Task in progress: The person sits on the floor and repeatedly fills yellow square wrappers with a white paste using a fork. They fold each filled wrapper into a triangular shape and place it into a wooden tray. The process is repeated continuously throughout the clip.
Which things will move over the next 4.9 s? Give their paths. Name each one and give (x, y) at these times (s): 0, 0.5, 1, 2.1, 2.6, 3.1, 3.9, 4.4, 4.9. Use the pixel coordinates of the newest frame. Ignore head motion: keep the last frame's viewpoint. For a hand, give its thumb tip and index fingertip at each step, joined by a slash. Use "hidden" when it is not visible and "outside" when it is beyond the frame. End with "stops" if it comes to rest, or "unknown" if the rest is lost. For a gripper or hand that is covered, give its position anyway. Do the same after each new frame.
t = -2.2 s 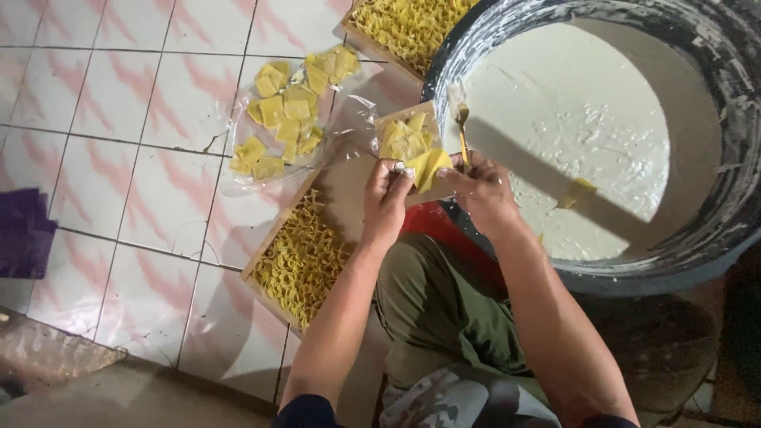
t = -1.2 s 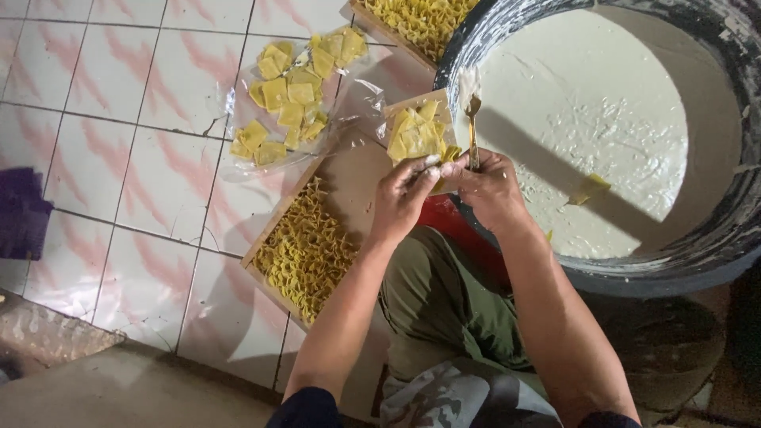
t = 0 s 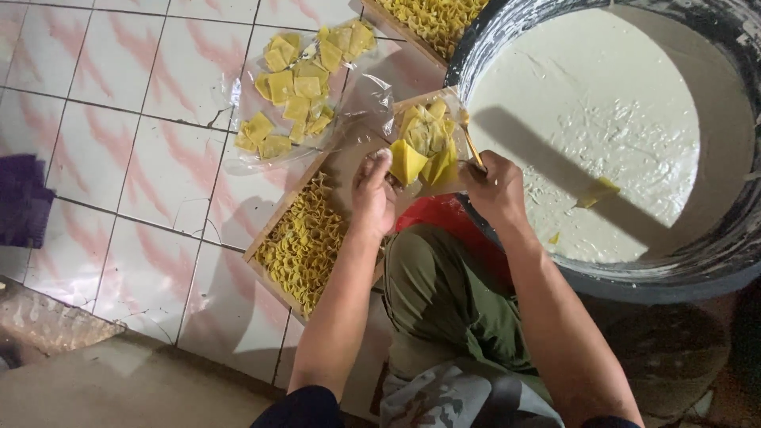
gold metal fork: (467, 133) (478, 127) (532, 140) (586, 161) (593, 161) (536, 226) (561, 221) (570, 205) (627, 212)
yellow square wrapper: (407, 160) (438, 171) (485, 198) (530, 214) (537, 212) (506, 172) (487, 169) (541, 162) (540, 179)
left hand: (383, 156)/(381, 157) (449, 185)/(437, 165) (498, 211)/(480, 197) (526, 191)/(524, 205) (545, 209)/(537, 199) (487, 154)/(492, 159) (468, 159)/(472, 165) (516, 142)/(524, 150) (526, 147)/(526, 151)
right hand: (472, 167)/(476, 179) (450, 170)/(452, 172) (491, 182)/(492, 176) (547, 211)/(556, 204) (557, 207)/(563, 204) (568, 254)/(547, 246) (589, 246)/(574, 232) (580, 247)/(583, 227) (612, 243)/(624, 232)

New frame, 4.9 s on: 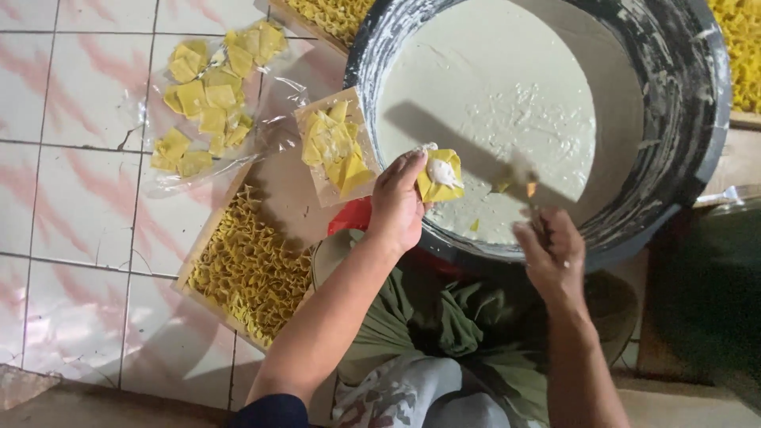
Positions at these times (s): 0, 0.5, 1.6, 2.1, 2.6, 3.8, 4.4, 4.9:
gold metal fork: (530, 195) (528, 190) (548, 198) (555, 199) (556, 215) hidden (519, 197) (516, 174)
yellow square wrapper: (441, 175) (465, 212) (483, 211) (485, 222) (482, 230) hidden hidden hidden
left hand: (420, 145)/(427, 148) (453, 194)/(458, 196) (467, 226)/(465, 210) (475, 231)/(466, 185) (469, 236)/(474, 188) (365, 233)/(380, 224) (292, 242)/(295, 234) (296, 248)/(302, 249)
right hand: (520, 226)/(530, 215) (480, 211)/(490, 205) (503, 217)/(508, 211) (501, 224)/(515, 207) (492, 234)/(524, 202) (479, 210)/(476, 205) (503, 222)/(501, 229) (497, 221)/(505, 206)

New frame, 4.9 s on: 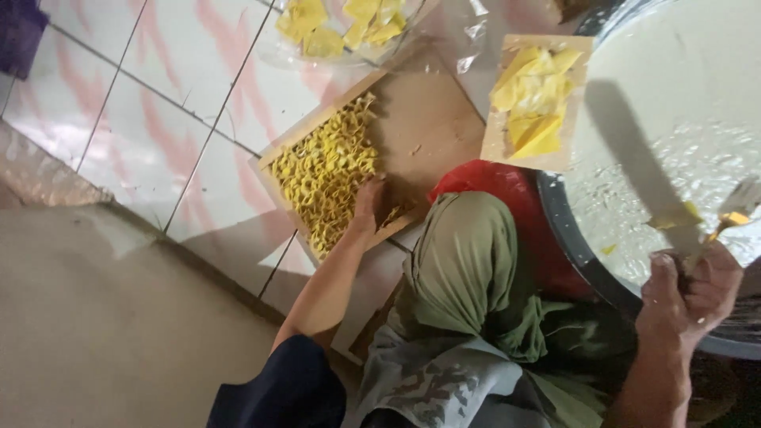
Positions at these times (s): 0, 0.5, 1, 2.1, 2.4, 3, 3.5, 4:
gold metal fork: (728, 221) (724, 223) (689, 225) (661, 145) (688, 187) (668, 185) stops
bunch of yellow wrappers: (535, 86) (535, 86) (535, 86) (535, 86) (535, 90) (478, 108) (506, 84) (492, 81)
left hand: (384, 179)/(386, 182) (401, 118)/(406, 111) (526, 151)/(531, 136) (573, 161)/(556, 160) (524, 109)/(528, 89) (480, 111)/(471, 100) (510, 90)/(496, 70) (497, 83)/(492, 70)
right hand: (663, 258)/(687, 248) (665, 260)/(690, 241) (644, 252)/(668, 242) (613, 188)/(607, 186) (638, 216)/(635, 213) (624, 225)/(627, 218) (623, 224)/(628, 216) (618, 225)/(621, 216)

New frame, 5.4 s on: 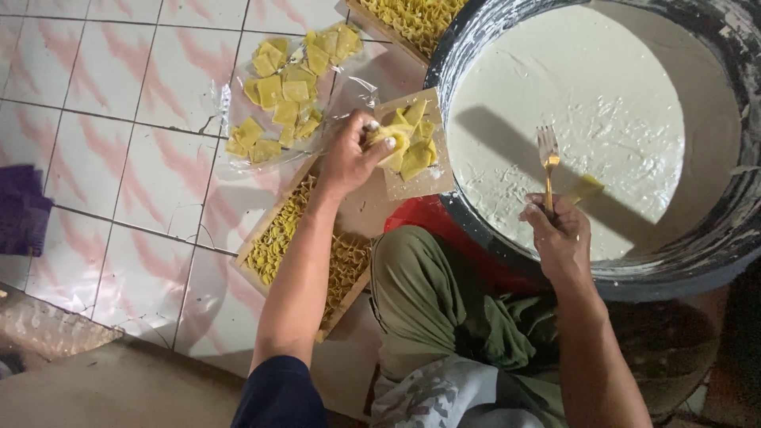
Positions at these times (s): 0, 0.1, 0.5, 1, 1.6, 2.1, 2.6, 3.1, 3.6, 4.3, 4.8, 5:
gold metal fork: (549, 169) (548, 171) (474, 122) (462, 123) (529, 165) (550, 167) (551, 166) (546, 167) (544, 166) (570, 143) (517, 219) (517, 225)
bunch of yellow wrappers: (390, 143) (398, 153) (444, 161) (421, 166) (417, 162) (419, 152) (419, 148) (412, 140) stops
yellow square wrapper: hidden hidden hidden hidden hidden hidden hidden hidden (409, 168) (505, 187) (500, 156) (485, 158)
left hand: (393, 146)/(379, 134) (402, 149)/(387, 134) (445, 154)/(435, 141) (421, 156)/(413, 165) (410, 126)/(413, 159) (417, 125)/(416, 158) (413, 131)/(407, 108) (410, 177)/(405, 174) (404, 171)/(394, 156) (507, 188)/(499, 184) (495, 147)/(494, 152) (474, 143)/(478, 151)
right hand: (528, 210)/(529, 205) (527, 204)/(526, 203) (435, 171)/(445, 161) (437, 162)/(441, 167) (529, 199)/(521, 194) (542, 201)/(536, 193) (540, 201)/(536, 192) (536, 202)/(532, 193) (534, 201)/(530, 197) (524, 189)/(533, 184) (555, 248)/(538, 243) (546, 251)/(530, 242)

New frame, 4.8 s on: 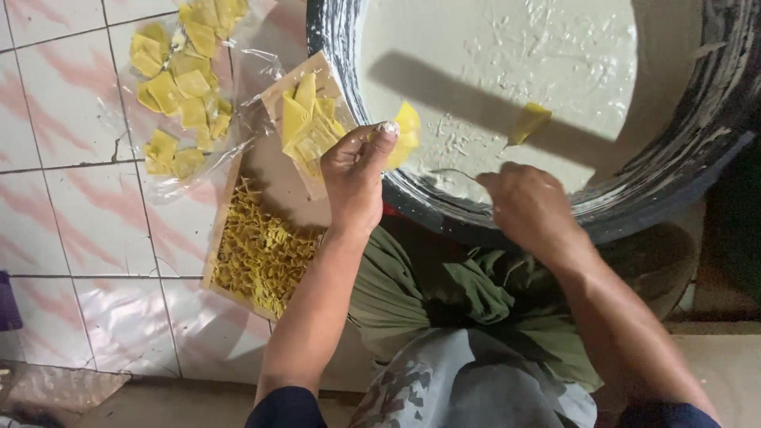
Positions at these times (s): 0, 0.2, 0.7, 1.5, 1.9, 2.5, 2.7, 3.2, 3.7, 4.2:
gold metal fork: (464, 175) (464, 182) (474, 179) (506, 174) (524, 161) (548, 149) (584, 119) (578, 136) (580, 154) (592, 171)
yellow square wrapper: (402, 133) (389, 136) (373, 143) (456, 126) (456, 139) (486, 191) (495, 182) (514, 187) (511, 193) (508, 206)
left hand: (391, 126)/(395, 129) (370, 123)/(380, 129) (347, 127)/(350, 140) (430, 112)/(446, 115) (429, 114)/(441, 114) (468, 170)/(474, 174) (462, 207)/(467, 165) (490, 210)/(490, 190) (488, 208)/(477, 180) (494, 208)/(496, 173)
right hand: (509, 198)/(491, 196) (500, 205)/(482, 197) (508, 195)/(493, 180) (548, 208)/(537, 190) (533, 191)/(528, 172) (502, 191)/(510, 175) (514, 185)/(536, 156) (540, 183)/(547, 168) (536, 194)/(539, 182) (518, 206)/(558, 164)

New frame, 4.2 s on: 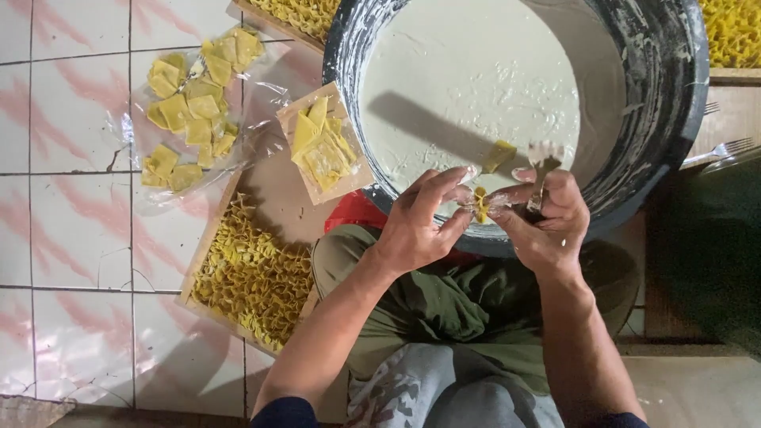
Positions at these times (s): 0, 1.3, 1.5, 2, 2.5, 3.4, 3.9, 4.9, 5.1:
gold metal fork: (541, 178) (485, 147) (501, 140) hidden hidden (486, 180) (485, 179) (487, 174) (482, 173)
yellow square wrapper: (479, 204) (456, 203) hidden hidden hidden hidden hidden hidden hidden
yellow square wrapper: hidden hidden hidden hidden hidden (305, 127) (280, 130) hidden hidden
left hand: (468, 206)/(470, 172) (430, 212)/(460, 211) (378, 208)/(389, 195) (249, 240)/(251, 229) (244, 222)/(255, 222) (311, 137)/(306, 141) (261, 131)/(267, 137) (328, 173)/(332, 161) (319, 168)/(325, 157)
right hand: (487, 207)/(517, 174) (464, 202)/(491, 159) (487, 191)/(498, 158) (500, 204)/(499, 208) (498, 208)/(507, 200) (477, 212)/(493, 189) stops

